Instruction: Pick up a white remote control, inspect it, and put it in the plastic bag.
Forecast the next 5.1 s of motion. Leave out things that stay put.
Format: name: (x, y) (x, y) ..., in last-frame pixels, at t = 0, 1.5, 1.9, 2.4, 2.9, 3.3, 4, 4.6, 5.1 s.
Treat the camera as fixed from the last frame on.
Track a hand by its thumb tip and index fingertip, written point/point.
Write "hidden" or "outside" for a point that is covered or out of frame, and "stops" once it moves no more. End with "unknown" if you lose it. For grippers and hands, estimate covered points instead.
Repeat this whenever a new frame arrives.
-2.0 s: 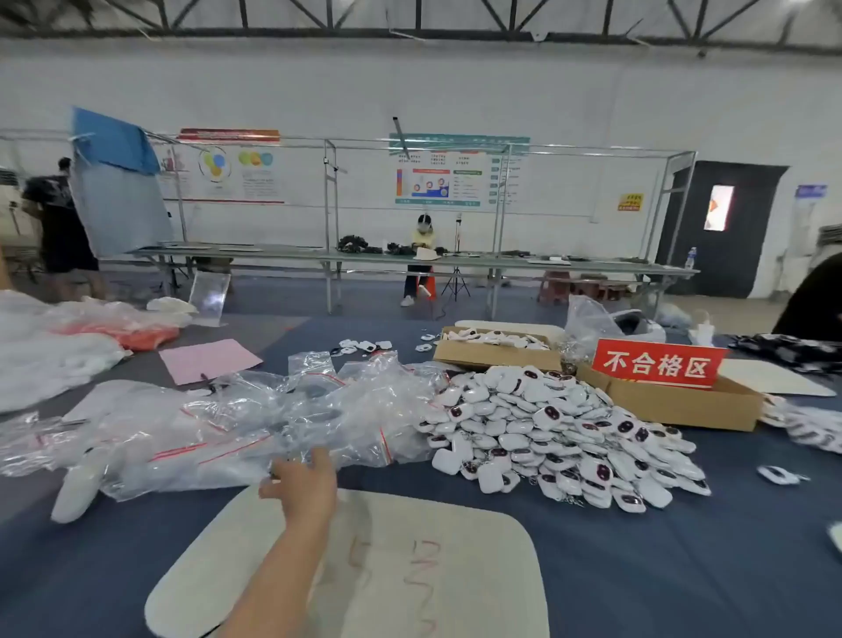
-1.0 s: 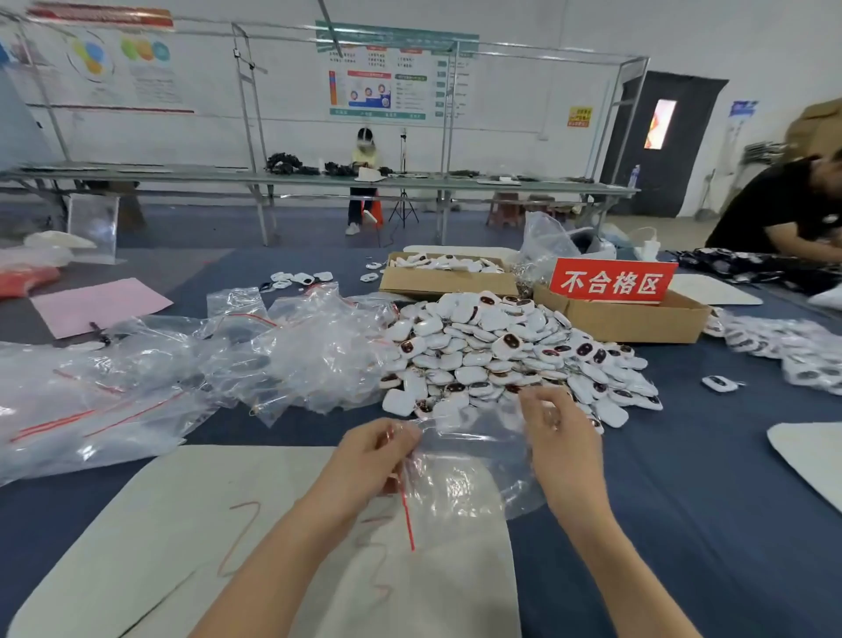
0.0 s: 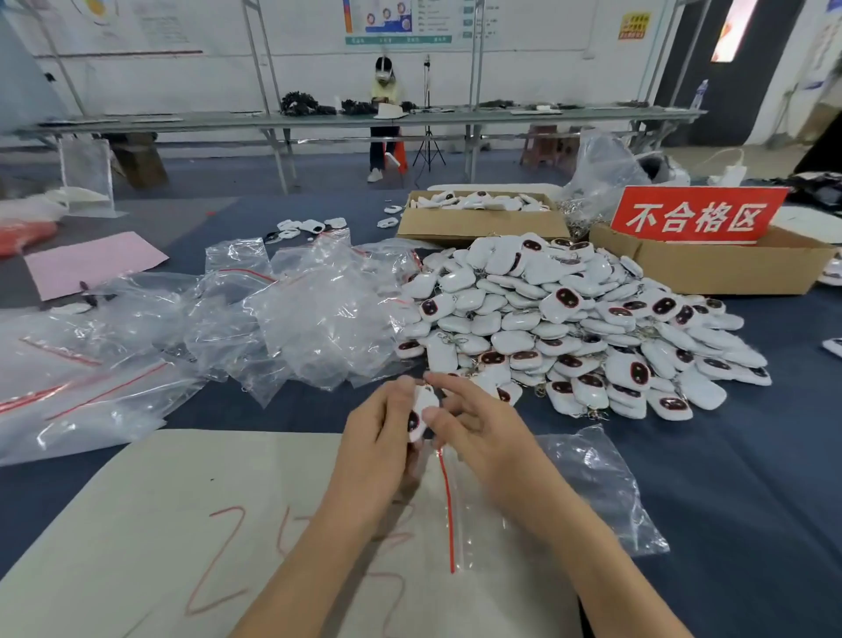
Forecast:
white keychain remote control: (421, 413) (452, 402) (445, 399) (448, 394) (438, 392) (439, 396) (427, 383) (443, 474) (510, 524)
left hand: (403, 375)/(435, 402) (450, 415)/(450, 372) (447, 412)/(449, 372) (447, 408)/(443, 368) (448, 403)/(444, 355) (421, 386)/(438, 363) (410, 375)/(430, 406) (428, 453)/(400, 480) (463, 468)/(479, 489)
right hand: (423, 409)/(419, 376) (462, 389)/(441, 390) (461, 391)/(433, 392) (463, 389)/(452, 371) (455, 392)/(429, 372) (441, 406)/(437, 368) (460, 385)/(461, 394) (492, 439)/(471, 456) (495, 425)/(474, 435)

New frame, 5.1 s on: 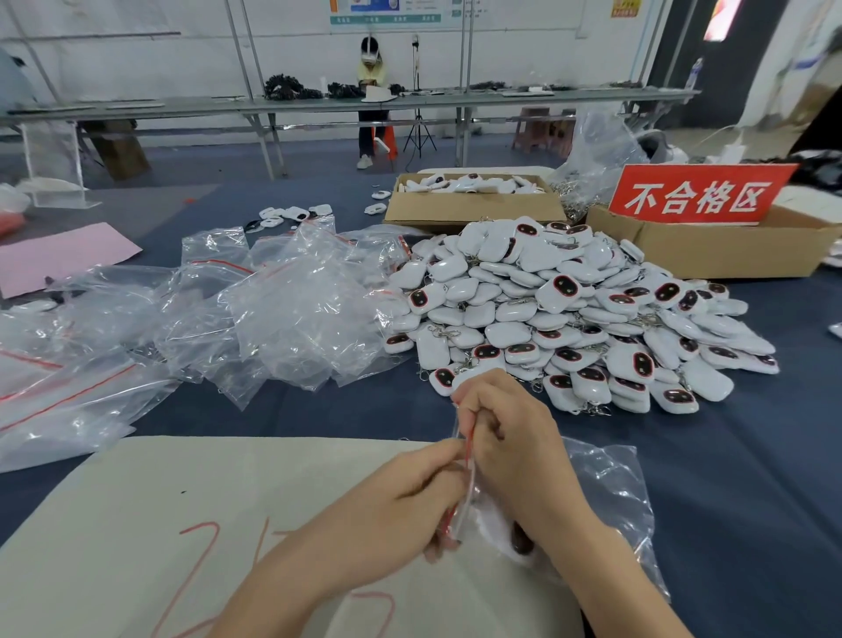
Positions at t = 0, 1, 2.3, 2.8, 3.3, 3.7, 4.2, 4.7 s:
clear zip bag with red seal: (559, 513) (527, 516) stops
white keychain remote control: (507, 530) (523, 554) stops
white keychain remote control: (445, 380) (435, 371) (451, 391) (445, 392) (448, 393) (450, 383) (445, 389) (450, 402)
white keychain remote control: (471, 376) (489, 393) hidden hidden hidden hidden hidden (483, 394)
left hand: (454, 473)/(472, 494) (429, 375)/(436, 340) (446, 402)/(445, 360) (446, 403)/(440, 362) (454, 402)/(462, 374) (444, 397)/(449, 380) (435, 393)/(438, 379) (423, 390)/(455, 378)
right hand: (489, 423)/(466, 436) (473, 382)/(468, 355) (462, 381)/(446, 372) (461, 382)/(445, 371) (444, 391)/(444, 352) (468, 371)/(461, 376) (453, 397)/(445, 377) (445, 409)/(449, 389)

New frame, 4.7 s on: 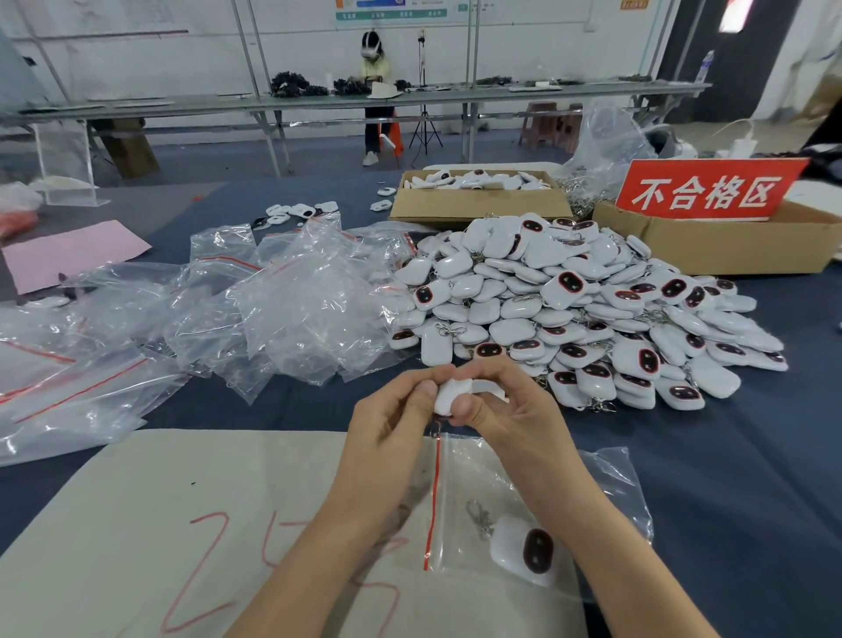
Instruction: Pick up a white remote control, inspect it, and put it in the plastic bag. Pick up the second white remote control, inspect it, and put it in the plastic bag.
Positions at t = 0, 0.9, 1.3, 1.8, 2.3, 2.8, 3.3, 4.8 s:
clear zip bag with red seal: (529, 512) (539, 516) (539, 509) (545, 497) (527, 494) stops
white keychain remote control: (525, 549) (525, 549) (521, 533) (529, 518) (528, 530) stops
white keychain remote control: (454, 397) (435, 471) (447, 469) (515, 477) (491, 493) stops
white keychain remote control: (488, 389) (488, 389) (488, 389) (488, 389) (488, 389) (480, 396) (444, 388) (448, 386)
left hand: (427, 385)/(459, 373) (423, 452)/(432, 450) (442, 446)/(450, 448) (491, 454)/(506, 478) (411, 372)/(430, 426) (431, 390)/(444, 386) (444, 387)/(455, 381) (449, 398)/(465, 370)
right hand: (449, 404)/(453, 384) (448, 426)/(430, 395) (462, 397)/(456, 382) (465, 388)/(462, 380) (498, 371)/(483, 357) (472, 394)/(487, 378) (455, 387)/(447, 383) (459, 380)/(447, 388)

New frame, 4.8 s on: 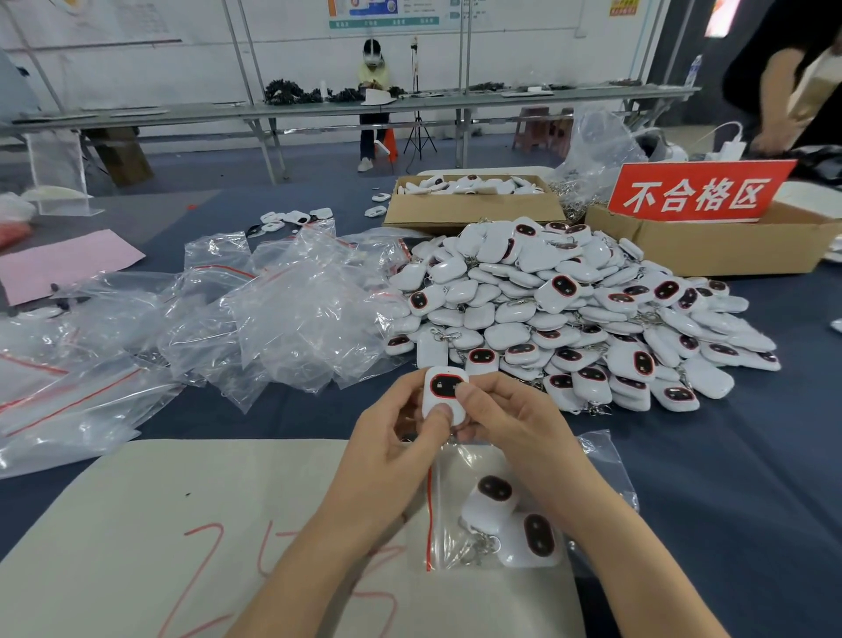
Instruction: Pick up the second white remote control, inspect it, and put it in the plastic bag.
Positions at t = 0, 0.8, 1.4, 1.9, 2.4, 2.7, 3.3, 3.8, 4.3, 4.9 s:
left hand: (448, 405)/(463, 376) (441, 400)/(454, 383) (437, 393)/(441, 377) (417, 390)/(436, 376) (420, 384)/(438, 367) (434, 383)/(457, 379) (430, 385)/(457, 372) (427, 400)/(427, 352) (434, 390)/(437, 368) (438, 397)/(452, 371)
right hand: (457, 387)/(446, 395) (464, 391)/(451, 383) (462, 400)/(459, 353) (459, 401)/(460, 384) (450, 407)/(444, 377) (466, 388)/(465, 373) (464, 390)/(464, 377) (457, 392)/(455, 367) (450, 394)/(452, 377) (467, 382)/(447, 379)

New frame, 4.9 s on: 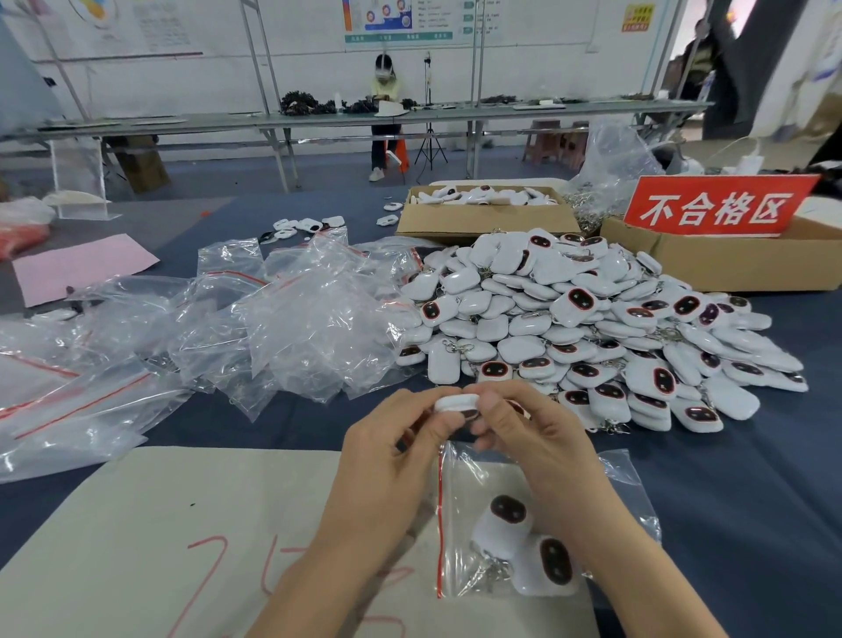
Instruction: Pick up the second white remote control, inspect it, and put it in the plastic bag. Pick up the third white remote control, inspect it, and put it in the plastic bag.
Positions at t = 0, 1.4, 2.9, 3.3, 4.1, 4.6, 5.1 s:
clear zip bag with red seal: (542, 522) (555, 507) (532, 493) stops
white keychain remote control: (546, 564) (550, 541) (531, 525) stops
white keychain remote control: (503, 525) (512, 520) (493, 494) stops
white keychain remote control: (458, 405) (495, 476) (491, 456) stops
white keychain remote control: (493, 372) (493, 372) (489, 386) (512, 364) (453, 404) (452, 414) (453, 415)
left hand: (454, 413)/(469, 386) (453, 477)/(482, 466) (377, 403)/(403, 397) (409, 403)/(424, 391) (440, 401)/(446, 382) (439, 404)/(455, 385) (445, 406)/(455, 385)
right hand: (485, 398)/(463, 394) (461, 426)/(457, 427) (480, 388)/(489, 362) (503, 388)/(510, 348) (458, 403)/(451, 389) (462, 407)/(455, 398) (464, 407)/(458, 399)

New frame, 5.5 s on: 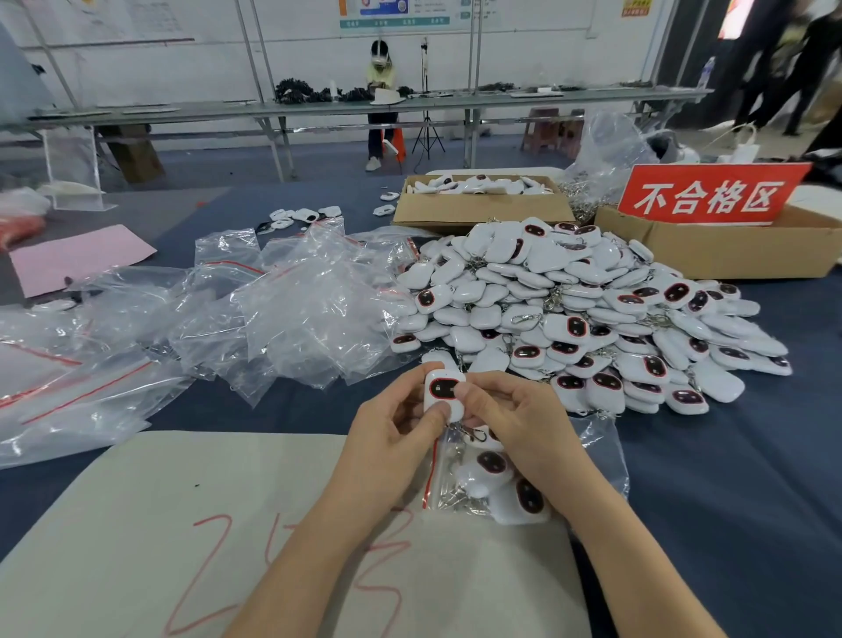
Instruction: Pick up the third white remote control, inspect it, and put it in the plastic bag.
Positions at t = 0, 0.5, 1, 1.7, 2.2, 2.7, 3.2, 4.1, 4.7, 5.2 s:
clear zip bag with red seal: (520, 472) (520, 472) (520, 472) (520, 472) (520, 472) (520, 472) (520, 472) (520, 472) (522, 466) (537, 461)
white keychain remote control: (445, 393) (444, 382) (450, 386) (443, 387) (451, 393) (447, 380) (445, 400) (402, 389) (460, 441) (491, 443)
left hand: (451, 405)/(450, 367) (440, 391)/(442, 371) (445, 395)/(449, 377) (440, 392)/(446, 374) (436, 381)/(450, 374) (439, 392)/(447, 369) (440, 395)/(443, 359) (386, 378)/(410, 365) (444, 421)/(458, 413) (475, 427)/(492, 423)
right hand: (459, 389)/(453, 381) (459, 387)/(455, 360) (465, 391)/(464, 383) (463, 394)/(458, 375) (448, 398)/(451, 382) (453, 398)/(462, 388) (454, 389)/(454, 374) (480, 385)/(469, 379) (468, 404)/(450, 389) (474, 395)/(464, 370)

